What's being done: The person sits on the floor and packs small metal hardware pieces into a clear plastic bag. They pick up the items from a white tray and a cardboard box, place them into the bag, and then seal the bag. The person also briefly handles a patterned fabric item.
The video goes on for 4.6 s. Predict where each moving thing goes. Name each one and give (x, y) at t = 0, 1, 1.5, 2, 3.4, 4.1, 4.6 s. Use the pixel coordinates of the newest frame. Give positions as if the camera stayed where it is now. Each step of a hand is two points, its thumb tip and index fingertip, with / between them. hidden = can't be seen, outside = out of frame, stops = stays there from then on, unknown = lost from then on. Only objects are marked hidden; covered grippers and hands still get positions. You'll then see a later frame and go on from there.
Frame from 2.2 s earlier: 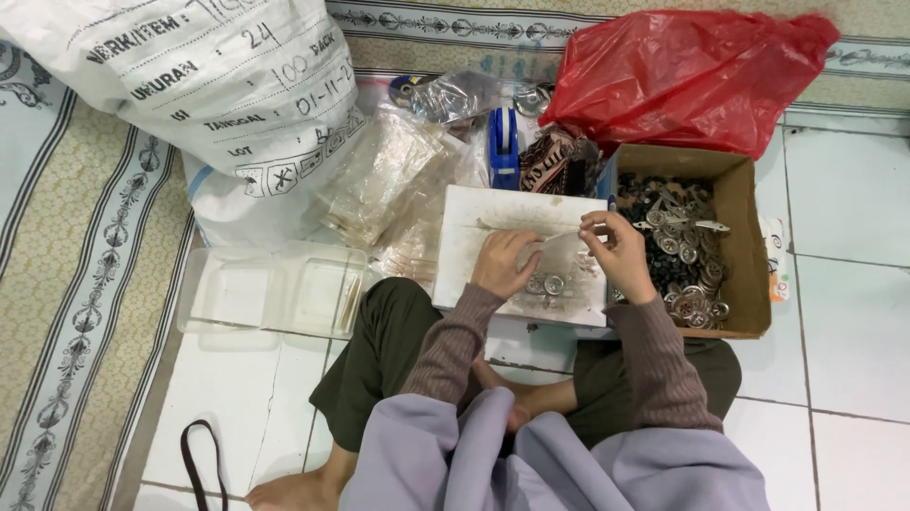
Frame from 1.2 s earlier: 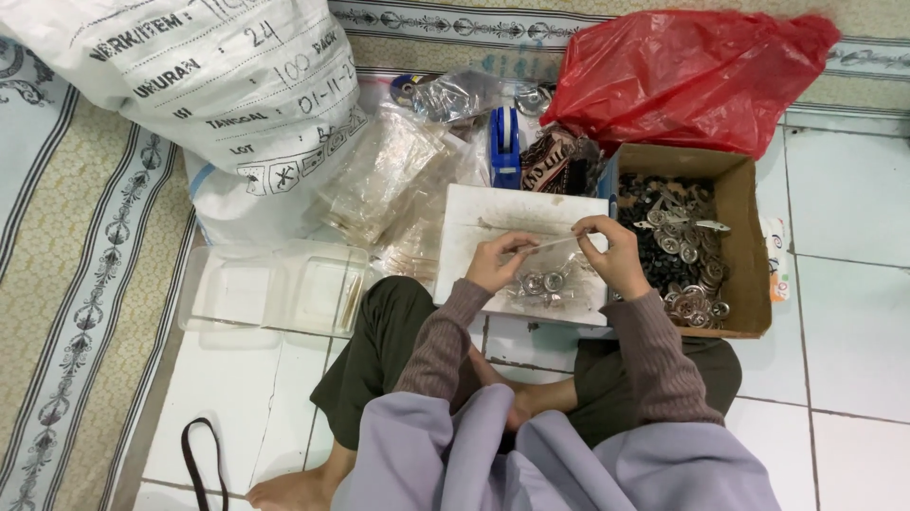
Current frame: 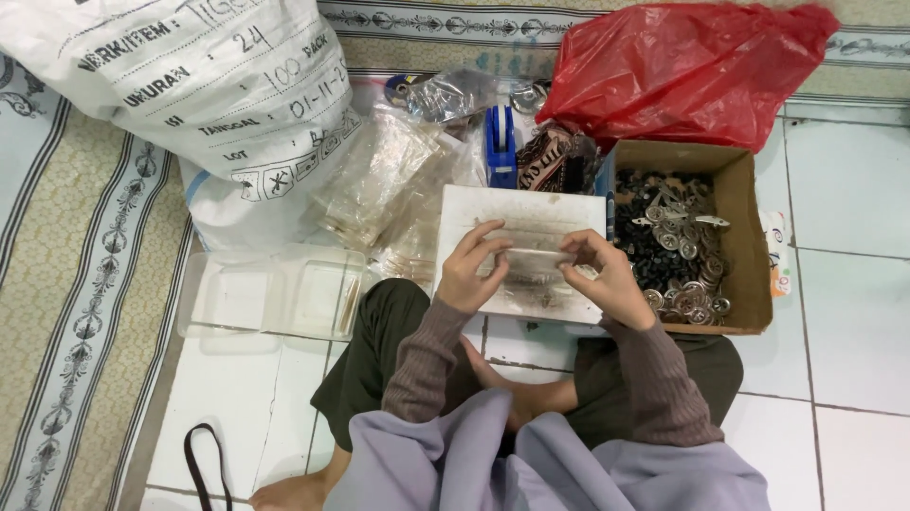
left hand: (499, 252)/(510, 242) (508, 240)/(511, 239) (522, 254)/(517, 250) (517, 245)/(519, 234) (514, 260)/(516, 251) stops
right hand: (562, 269)/(557, 249) (576, 248)/(569, 247) (582, 248)/(571, 243) (569, 248)/(575, 235) (559, 259)/(554, 259) (553, 266)/(546, 250) (556, 262)/(552, 260)

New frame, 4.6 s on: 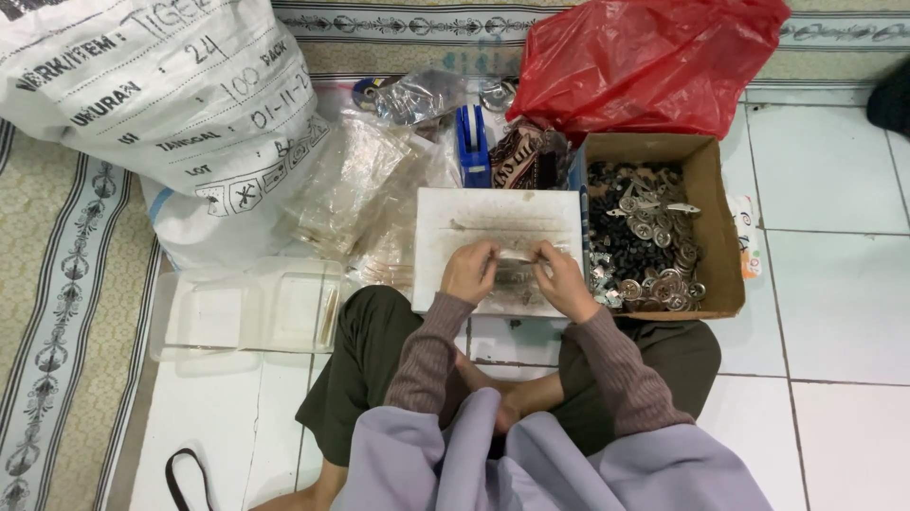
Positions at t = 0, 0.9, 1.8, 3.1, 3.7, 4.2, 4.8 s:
left hand: (494, 260)/(499, 256) (503, 259)/(499, 239) (487, 266)/(522, 261) (500, 258)/(514, 267) (490, 245)/(508, 262) (497, 247)/(508, 240) (516, 257)/(516, 250)
right hand: (536, 261)/(531, 259) (529, 264)/(528, 258) (548, 249)/(539, 253) (540, 263)/(526, 266) (545, 262)/(540, 251) (541, 255)/(538, 241) (550, 247)/(543, 255)

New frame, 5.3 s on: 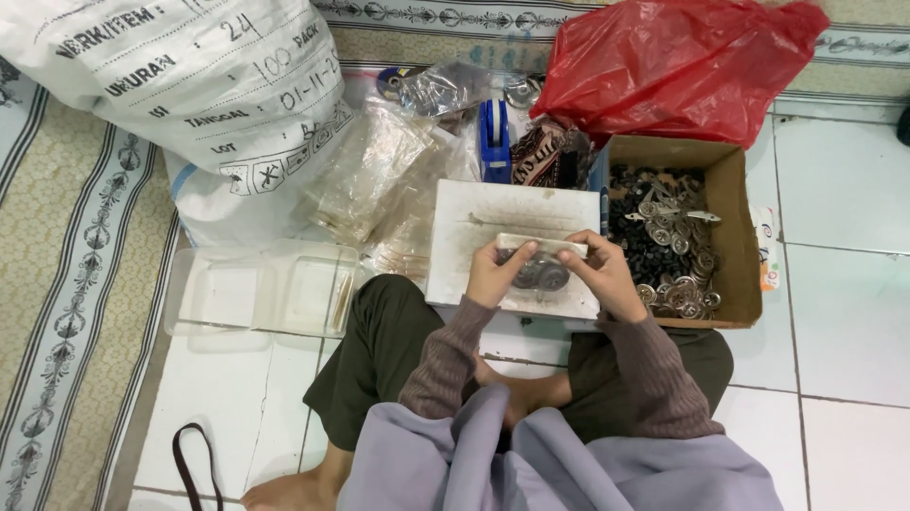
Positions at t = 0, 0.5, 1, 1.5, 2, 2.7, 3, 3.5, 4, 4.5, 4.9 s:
small clear plastic bag of metal hardware: (540, 265) (535, 261) (525, 243) (524, 242) (524, 248) (511, 262) (487, 256) stops
left hand: (538, 247)/(531, 250) (498, 225)/(515, 232) (504, 235)/(508, 228) (510, 238)/(511, 233) (511, 236)/(515, 239) (501, 249)/(499, 249) (475, 244)/(474, 244) (473, 253)/(471, 249) stops
right hand: (558, 253)/(558, 247) (555, 246)/(561, 249) (554, 246)/(549, 227) (544, 249)/(541, 222) (544, 242)/(537, 231) (533, 248)/(524, 236) (518, 216)/(516, 208) (498, 164)/(507, 162) (500, 161)/(504, 164) (506, 165)/(509, 170) (500, 171)/(504, 178)

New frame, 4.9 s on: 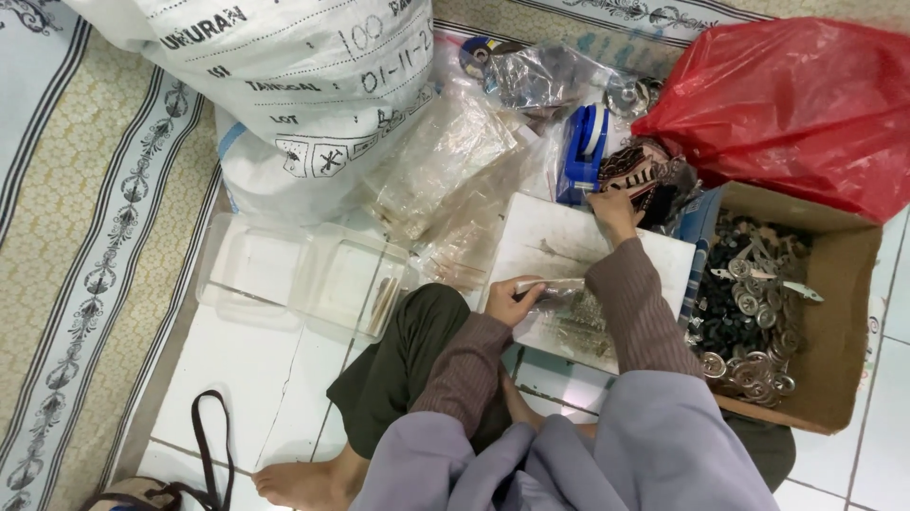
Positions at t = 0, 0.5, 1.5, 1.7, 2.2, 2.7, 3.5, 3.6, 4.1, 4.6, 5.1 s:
small clear plastic bag of metal hardware: (553, 294) (552, 292) (563, 294) (582, 312) (605, 341) (611, 349) (630, 354) (631, 360) (629, 367) (617, 350) (616, 350)
left hand: (542, 288)/(541, 282) (541, 287)/(541, 281) (548, 275)/(547, 272) (574, 296)/(574, 295) (603, 326)/(601, 331) (612, 337)/(613, 330) (612, 342)/(616, 338) (613, 341)/(615, 339) (643, 370)/(621, 347) (579, 316)/(582, 336) (565, 317)/(597, 304)
right hand: (587, 193)/(588, 200) (596, 198)/(596, 204) (594, 300)/(599, 287) (602, 324)/(606, 310) (622, 344)/(623, 335) (625, 345)/(629, 341) (633, 383)/(695, 317) (640, 378)/(669, 329) (659, 343)/(652, 339) (659, 342)/(657, 336) (663, 333)/(657, 333)

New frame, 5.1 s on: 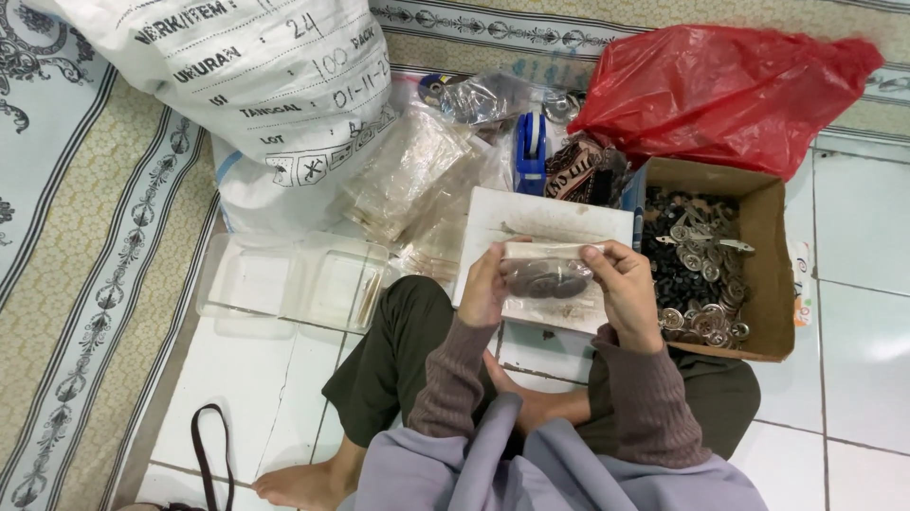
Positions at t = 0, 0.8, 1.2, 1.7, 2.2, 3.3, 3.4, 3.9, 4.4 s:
small clear plastic bag of metal hardware: (547, 270) (524, 256) (516, 263) (447, 295) (362, 294) (374, 299) (374, 299) (366, 293) (365, 297)
left hand: (502, 246)/(530, 239) (511, 254)/(513, 245) (495, 259)/(503, 253) (420, 309)/(424, 293) (330, 313)/(329, 303) (356, 313)/(344, 307) (359, 313)/(343, 304) (345, 305)/(341, 305) (345, 307)/(341, 301)
right hand: (580, 248)/(577, 251) (567, 248)/(557, 237) (549, 257)/(548, 238) (449, 293)/(442, 285) (348, 276)/(343, 271) (362, 289)/(351, 283) (361, 288)/(353, 285) (354, 286)/(340, 268) (359, 299)/(352, 301)

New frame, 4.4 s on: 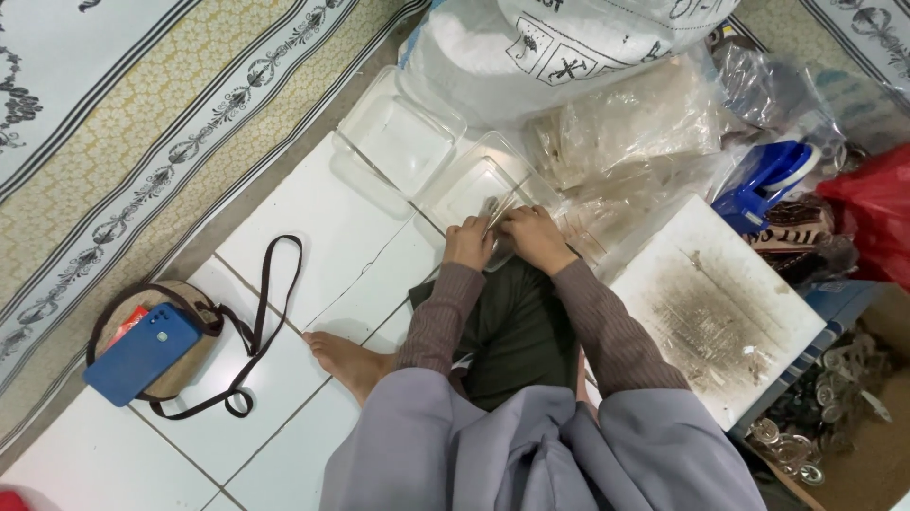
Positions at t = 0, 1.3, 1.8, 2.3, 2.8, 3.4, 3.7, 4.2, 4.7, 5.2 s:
brown patterned fabric: (789, 236) (789, 236) (789, 236) (791, 238) (781, 245) (740, 292) (725, 296) (729, 300) (720, 323) (721, 335)
left hand: (491, 232)/(488, 221) (615, 241)/(611, 211) (780, 284)/(774, 260) (781, 276)/(785, 263) (785, 279)/(782, 268) (748, 361)/(749, 347) (705, 349)/(693, 339) (706, 340)/(700, 335) (747, 368)/(721, 396) (771, 384)/(763, 396)
right hand: (511, 235)/(501, 231) (637, 226)/(634, 219) (820, 292)/(822, 286) (828, 258)/(831, 256) (826, 272)/(837, 269) (731, 359)/(742, 347) (724, 356)/(719, 351) (734, 361)/(724, 357) (780, 393)/(734, 395) (797, 410)/(785, 401)

